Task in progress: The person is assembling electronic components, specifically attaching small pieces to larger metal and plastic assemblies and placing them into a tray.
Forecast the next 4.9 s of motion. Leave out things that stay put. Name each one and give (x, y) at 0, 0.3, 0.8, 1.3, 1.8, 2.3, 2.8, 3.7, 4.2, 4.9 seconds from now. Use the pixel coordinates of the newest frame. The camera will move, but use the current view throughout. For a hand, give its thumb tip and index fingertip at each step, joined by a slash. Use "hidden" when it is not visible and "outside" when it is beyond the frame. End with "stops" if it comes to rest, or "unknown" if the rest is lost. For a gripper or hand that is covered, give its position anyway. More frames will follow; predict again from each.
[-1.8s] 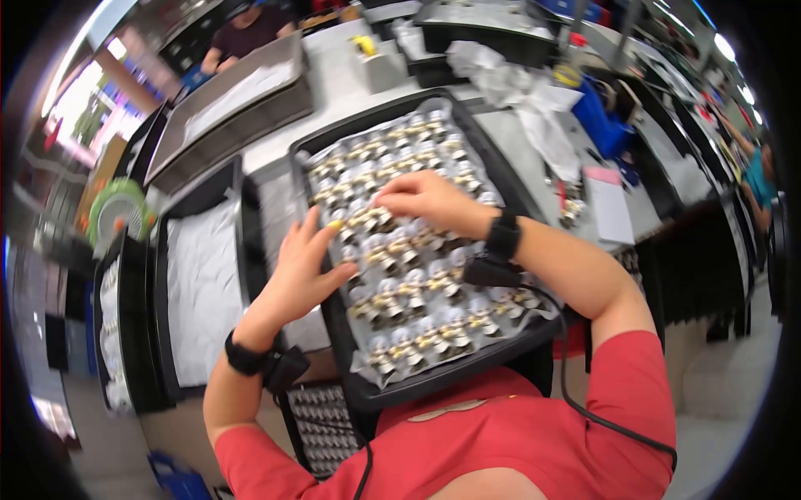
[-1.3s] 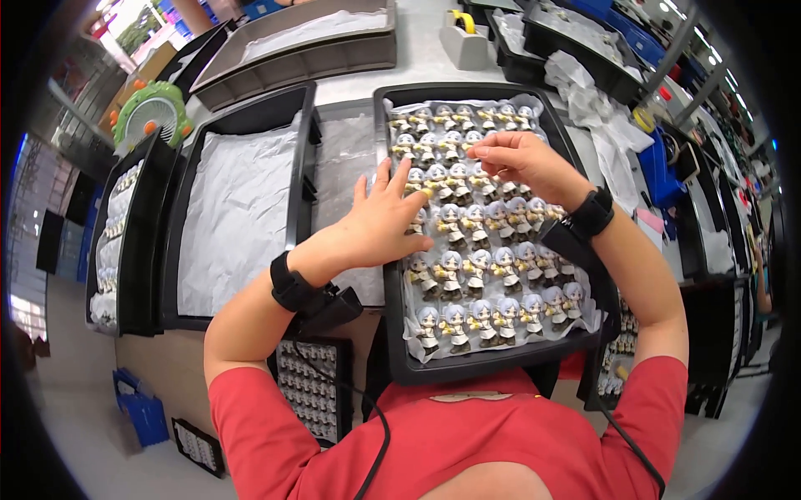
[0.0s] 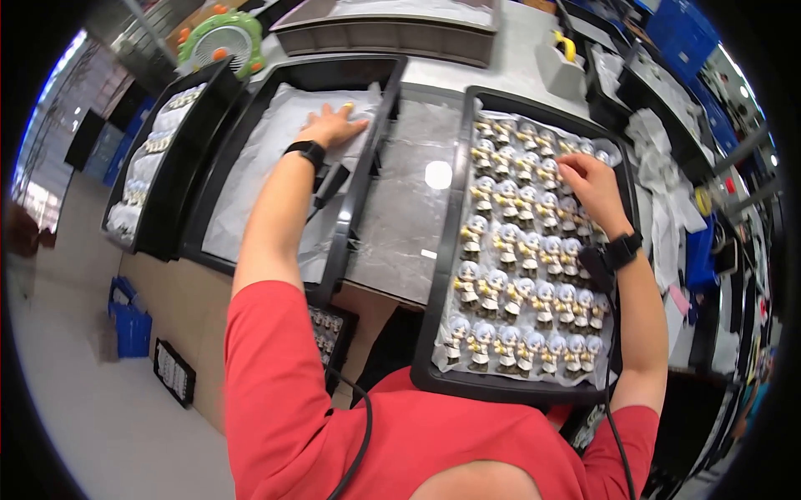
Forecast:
white-haired figurine: (548, 174) (548, 174) (548, 174) (537, 180) (524, 187) (507, 195) stops
left hand: (364, 123)/(346, 104) (371, 122)/(369, 104) (372, 39)/(362, 35) (518, 202)/(528, 203) (506, 200)/(512, 186) (493, 168)/(515, 170) (501, 176)/(515, 176) (502, 176)/(514, 177) (500, 176)/(512, 175) (517, 221)/(517, 177)
right hand: (564, 168)/(562, 162) (563, 171)/(559, 166) (550, 169)/(553, 151) (521, 177)/(527, 149) (539, 160)/(547, 131) (503, 231)/(507, 159) (508, 238)/(512, 171) stops

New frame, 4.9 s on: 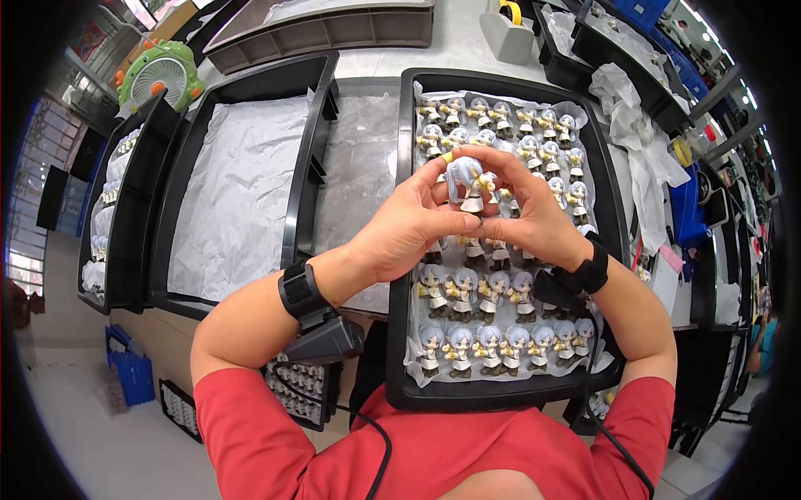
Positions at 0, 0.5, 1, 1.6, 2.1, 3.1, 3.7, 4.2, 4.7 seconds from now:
right hand: (470, 231)/(467, 151) (473, 233)/(465, 152) (472, 233)/(464, 154) (474, 234)/(465, 157) (472, 232)/(470, 153) (481, 224)/(471, 157) (479, 228)/(485, 138) (472, 235)/(491, 133) (471, 243)/(479, 196)

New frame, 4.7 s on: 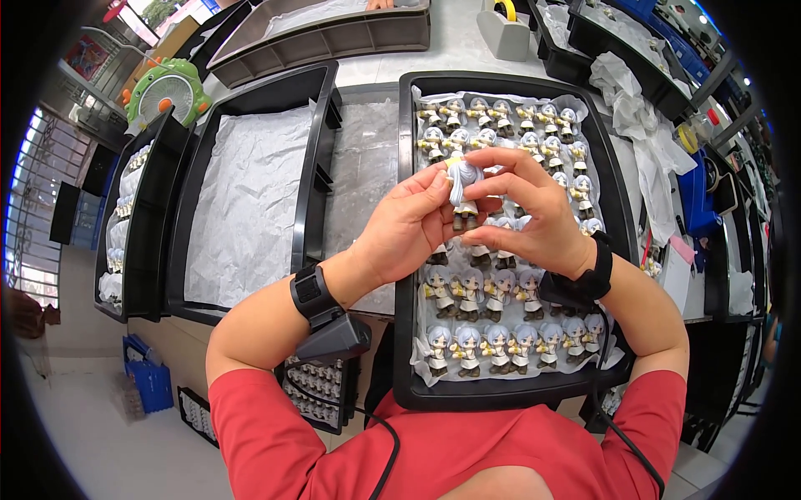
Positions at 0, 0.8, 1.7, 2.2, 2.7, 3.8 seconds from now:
white-haired figurine: (464, 195) (438, 188) (439, 177) stops
left hand: (443, 170)/(476, 169) (407, 176)/(438, 163) (418, 174)/(448, 166) (418, 173)/(447, 167) (417, 172)/(446, 165) (411, 172)/(443, 167)
right hand: (472, 242)/(476, 195) (451, 229)/(463, 211) (444, 214)/(450, 202) (444, 213)/(450, 201) (442, 213)/(446, 196) (437, 222)/(448, 195)

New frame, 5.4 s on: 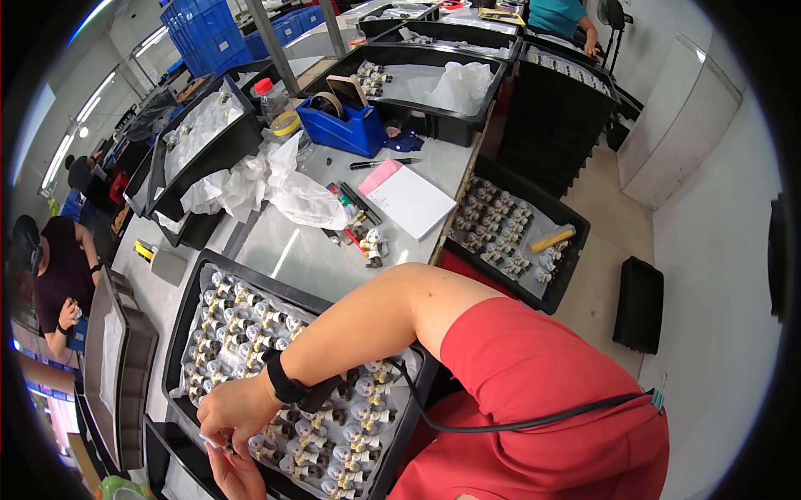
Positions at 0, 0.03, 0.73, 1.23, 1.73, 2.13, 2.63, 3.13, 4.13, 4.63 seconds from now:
right hand: (243, 453)/(228, 444) (243, 453)/(228, 444) (243, 452)/(226, 441) (250, 439)/(232, 430) (244, 447)/(232, 437) (244, 447)/(232, 436) (242, 446)/(230, 437) (229, 447)/(216, 436) (380, 179)/(376, 180) (425, 225)/(405, 205)

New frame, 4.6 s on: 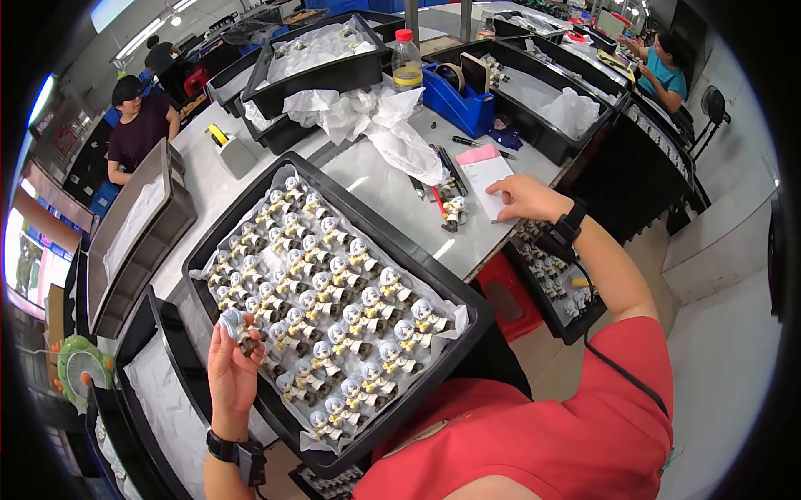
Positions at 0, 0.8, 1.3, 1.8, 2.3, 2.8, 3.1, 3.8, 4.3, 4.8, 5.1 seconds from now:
white-haired figurine: (238, 330) (235, 330) (98, 371) (130, 365) (136, 371) (151, 384) (153, 387) (149, 398) stops
white-haired figurine: (270, 300) (270, 300) (270, 300) (270, 300) (270, 300) (270, 300) (270, 300) (270, 300) (270, 295) (231, 346) (233, 340)
left hand: (226, 331)/(230, 312) (223, 333)/(228, 315) (97, 364)/(97, 358) (135, 363)/(127, 363) (140, 372)/(134, 372) (153, 385)/(148, 385) (156, 389)/(153, 389) (132, 344)/(130, 338) (191, 363)/(200, 332) (214, 338)/(217, 307) (225, 324)/(232, 297)
right hand: (503, 216)/(491, 192) (312, 289)/(295, 276) (267, 370)/(256, 365) (283, 339)/(275, 335) (289, 336)/(279, 332) (292, 341)/(281, 337) (292, 345)/(281, 340) (275, 278)/(268, 265) (285, 296)/(263, 276) (251, 342)/(219, 314) (265, 352)/(221, 312)

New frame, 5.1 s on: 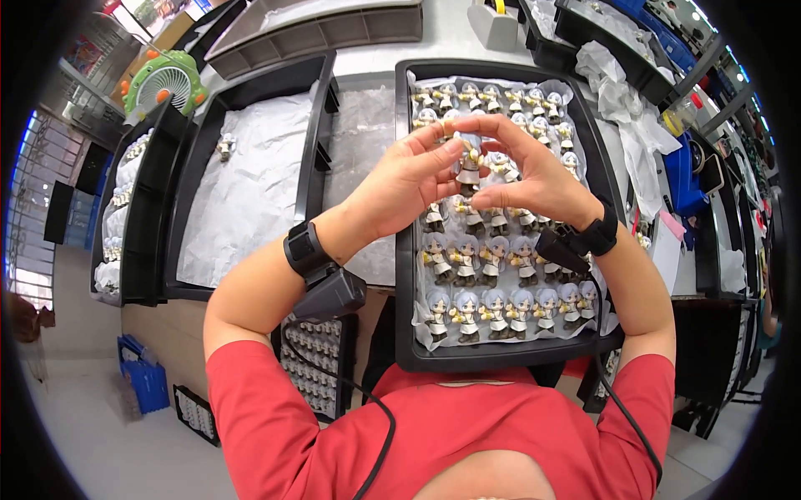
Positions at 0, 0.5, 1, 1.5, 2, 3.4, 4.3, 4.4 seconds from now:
white-haired figurine: (468, 164) (461, 165) (464, 157) (464, 157) (466, 155) (462, 154) (421, 84) (408, 72)
left hand: (460, 142)/(474, 128) (442, 134)/(467, 128) (442, 135)/(462, 127) (447, 147)/(459, 133) (449, 145)/(462, 133) (446, 135)/(470, 130) (429, 76)/(440, 69) (417, 66)/(426, 58)
right hand: (474, 203)/(459, 128) (470, 201)/(454, 125) (467, 194)/(460, 125) (465, 199)/(461, 128) (468, 198)/(462, 125) (466, 199)/(467, 121) (492, 166)/(492, 127) (493, 161)/(493, 126)

